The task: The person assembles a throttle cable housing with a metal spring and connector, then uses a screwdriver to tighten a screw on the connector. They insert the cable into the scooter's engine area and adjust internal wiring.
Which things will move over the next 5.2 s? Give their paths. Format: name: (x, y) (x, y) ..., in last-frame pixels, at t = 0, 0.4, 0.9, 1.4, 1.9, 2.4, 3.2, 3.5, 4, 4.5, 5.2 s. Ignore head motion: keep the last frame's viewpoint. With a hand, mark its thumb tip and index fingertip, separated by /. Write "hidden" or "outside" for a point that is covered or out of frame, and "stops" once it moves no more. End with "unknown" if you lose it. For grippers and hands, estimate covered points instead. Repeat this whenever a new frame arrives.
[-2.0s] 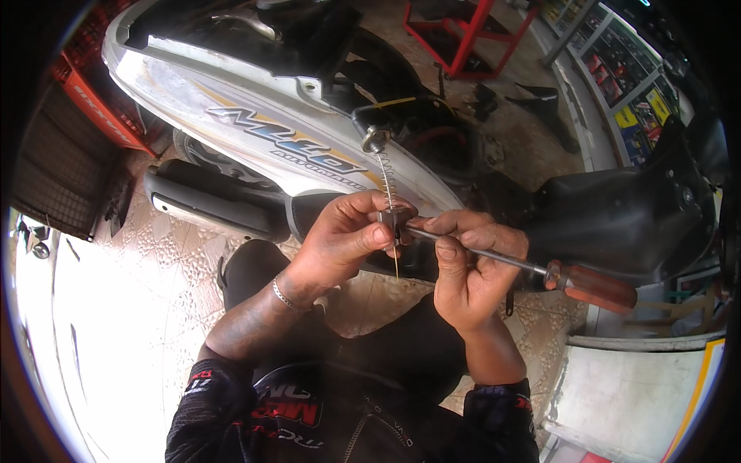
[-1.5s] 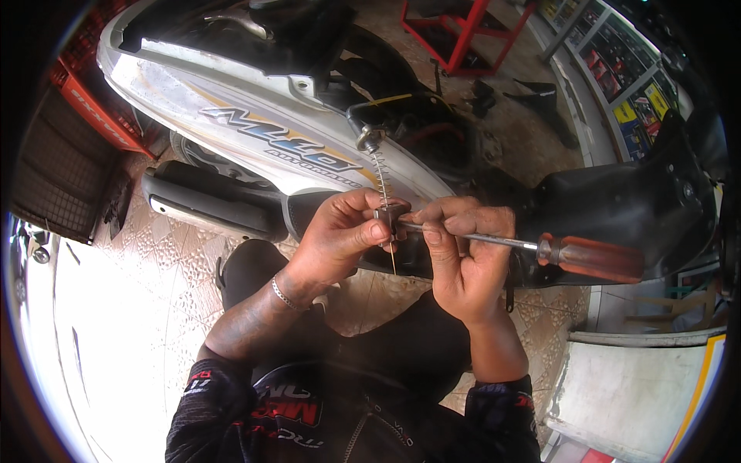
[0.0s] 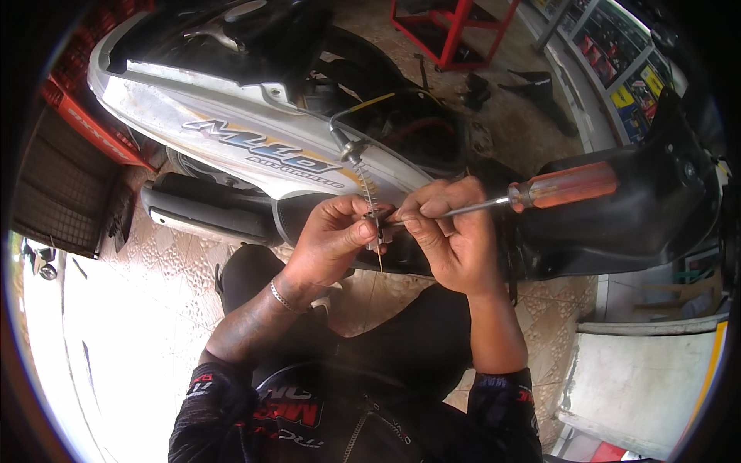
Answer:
red-handled screwdriver: (501, 200) (521, 190) (448, 99) (407, 108) (499, 105) (394, 126) (399, 199) (416, 207) (514, 176) (500, 191) (458, 201)
metal throttle slide connector with spring and cable: (376, 223) (383, 229) (378, 227) (384, 244) (381, 239) (376, 236) (373, 230) stops
left hand: (363, 227)/(380, 209) (369, 230)/(389, 213) (365, 228)/(379, 218) (368, 242)/(394, 227) (369, 240)/(390, 222) (369, 239)/(381, 221) (384, 246)/(388, 221) (383, 243)/(390, 217) (383, 244)/(390, 219) (383, 246)/(390, 216) (385, 243)/(386, 222)
right hand: (404, 221)/(426, 210) (435, 208)/(455, 196) (394, 157)/(406, 147) (369, 188)/(381, 170) (447, 144)/(441, 144) (374, 220)/(416, 185) (377, 241)/(382, 208) (375, 244)/(386, 204) (468, 186)/(456, 188) (410, 215)/(426, 204) (386, 216)/(402, 212)

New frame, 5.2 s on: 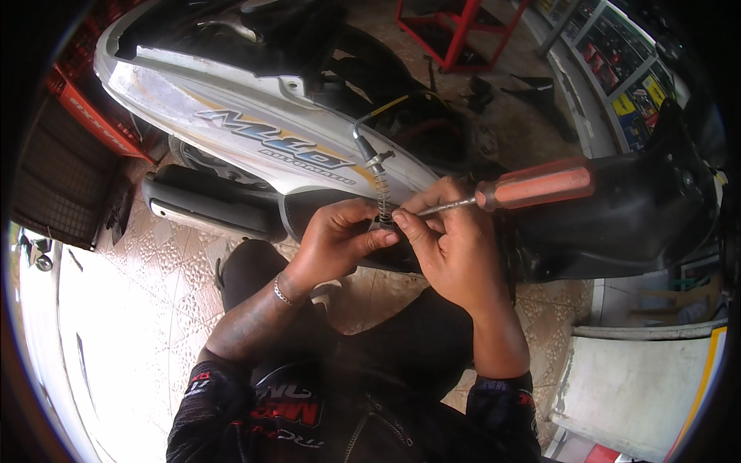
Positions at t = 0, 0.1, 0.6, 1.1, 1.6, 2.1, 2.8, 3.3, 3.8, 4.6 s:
red-handled screwdriver: (469, 201) (462, 199) (471, 141) (466, 137) (512, 171) (504, 260) (485, 280) (527, 183) (471, 122) (467, 126)
right hand: (399, 214)/(414, 211) (396, 214)/(411, 212) (406, 189)/(420, 182) (402, 193)/(418, 183) (428, 195)/(444, 184) (411, 248)/(433, 238) (396, 252)/(420, 244) (431, 205)/(452, 192) (397, 179)/(413, 169) (394, 188)/(412, 180)

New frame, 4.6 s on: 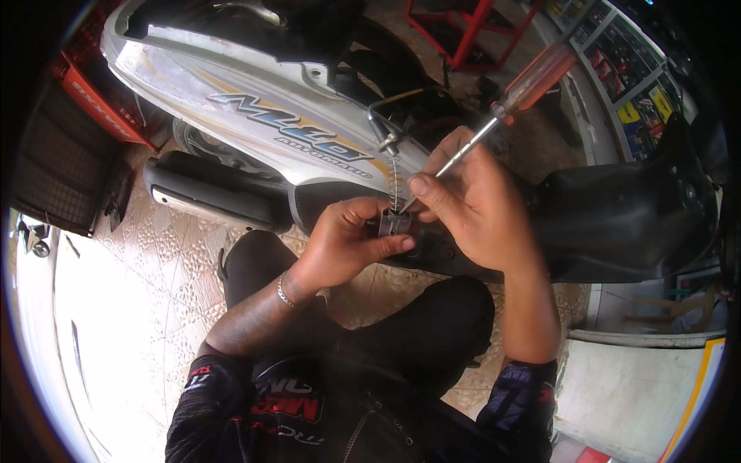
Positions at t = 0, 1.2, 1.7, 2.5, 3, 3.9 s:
red-handled screwdriver: (489, 126) (464, 189) (501, 175) (538, 197) (526, 257) (506, 268)
metal throttle slide connector with spring and cable: (395, 223) (401, 246) (411, 226) (403, 222) (399, 217) (394, 214)
left hand: (409, 248)/(412, 218) (417, 267)/(411, 245) (413, 249)/(414, 212) (405, 243)/(403, 217) (399, 242)/(400, 220) (397, 234)/(394, 216)
right hand: (414, 183)/(432, 176) (414, 230)/(432, 221) (440, 199)/(455, 192) (458, 196)/(481, 172) (430, 240)/(458, 233) (405, 240)/(432, 233)

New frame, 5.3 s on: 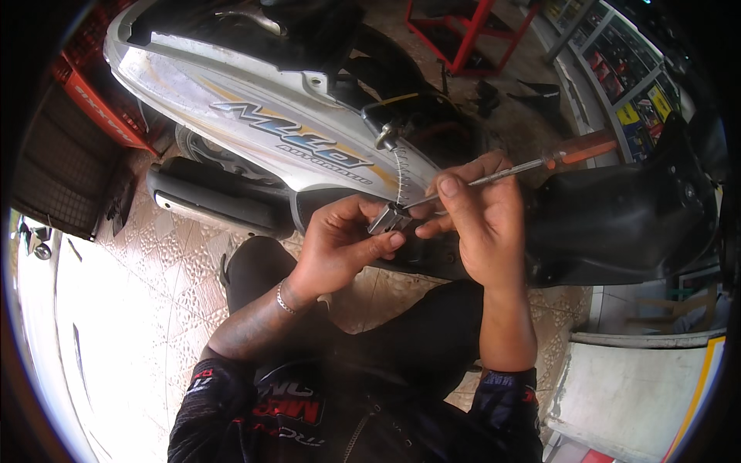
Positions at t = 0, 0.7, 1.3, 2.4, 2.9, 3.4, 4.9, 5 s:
red-handled screwdriver: (528, 166) (501, 155) (507, 186) (486, 149) (531, 207) (505, 247) (536, 224) (522, 252)
metal throttle slide connector with spring and cable: (389, 219) (393, 232) (400, 243) (396, 224) (387, 223) stops
left hand: (395, 241)/(392, 220) (397, 251)/(398, 232) (407, 263)/(402, 239) (406, 243)/(408, 230) stops
right hand: (444, 178)/(456, 175) (418, 200)/(437, 192) (418, 226)/(436, 216) (424, 186)/(434, 159) (442, 215)/(460, 195) (413, 243)/(430, 234) (430, 226)/(449, 217) (419, 236)/(442, 226)

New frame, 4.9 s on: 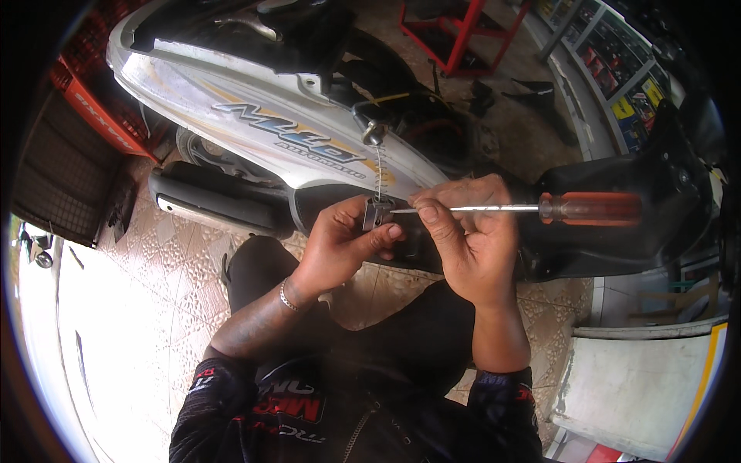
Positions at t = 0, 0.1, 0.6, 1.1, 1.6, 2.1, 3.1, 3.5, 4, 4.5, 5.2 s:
red-handled screwdriver: (524, 208) (512, 236) (461, 316) (469, 285) (477, 259) (516, 186) (461, 150) (456, 158) (440, 122) (432, 131) (444, 142)
metal throttle slide connector with spring and cable: (377, 214) (379, 214) (379, 214) (377, 213) (378, 215) (383, 218) (382, 226) (381, 231) (377, 228) (370, 237) (374, 237)
left hand: (397, 231)/(398, 220) (396, 232)/(398, 220) (392, 232)/(397, 217) (389, 229)/(393, 219) (392, 228)/(392, 221) (399, 232)/(399, 227) (399, 235)/(401, 231) (402, 241)/(402, 233) (405, 245)/(402, 223) (399, 252)/(394, 236) (400, 251)/(402, 234)
right hand: (421, 215)/(440, 205) (412, 225)/(433, 214) (387, 249)/(406, 234) (384, 240)/(407, 234) (399, 232)/(418, 227) (436, 193)/(449, 192) (395, 200)/(414, 194) (394, 209)/(412, 202) (386, 187)/(404, 174) (375, 211)/(391, 196) (382, 207)/(396, 197)

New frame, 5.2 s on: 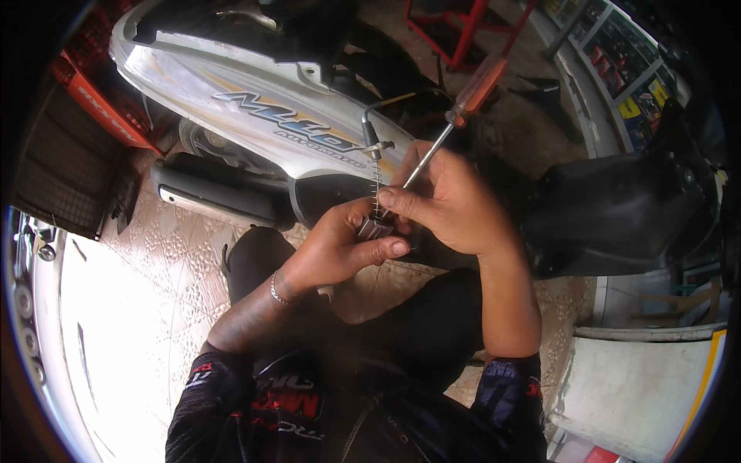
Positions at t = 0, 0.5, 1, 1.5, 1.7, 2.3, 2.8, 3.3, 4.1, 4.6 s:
red-handled screwdriver: (446, 132) (439, 130) (449, 146) (501, 274) (482, 295) (472, 287) (434, 324) (511, 219) (472, 154) (463, 158)
left hand: (400, 242)/(403, 226) (368, 193)/(398, 232) (376, 207)/(394, 244) (366, 192)/(396, 228) (365, 192)/(395, 226) (365, 199)/(390, 225) (361, 196)/(385, 227) (362, 192)/(395, 227) (362, 197)/(393, 234) (376, 214)/(401, 245)
right hand: (382, 197)/(396, 187) (385, 193)/(397, 181) (386, 203)/(399, 194) (400, 253)/(409, 240) (383, 262)/(398, 247) (378, 258)/(392, 243) (366, 273)/(382, 255) (411, 222)/(417, 215) (392, 198)/(401, 200) (393, 215)/(403, 215)

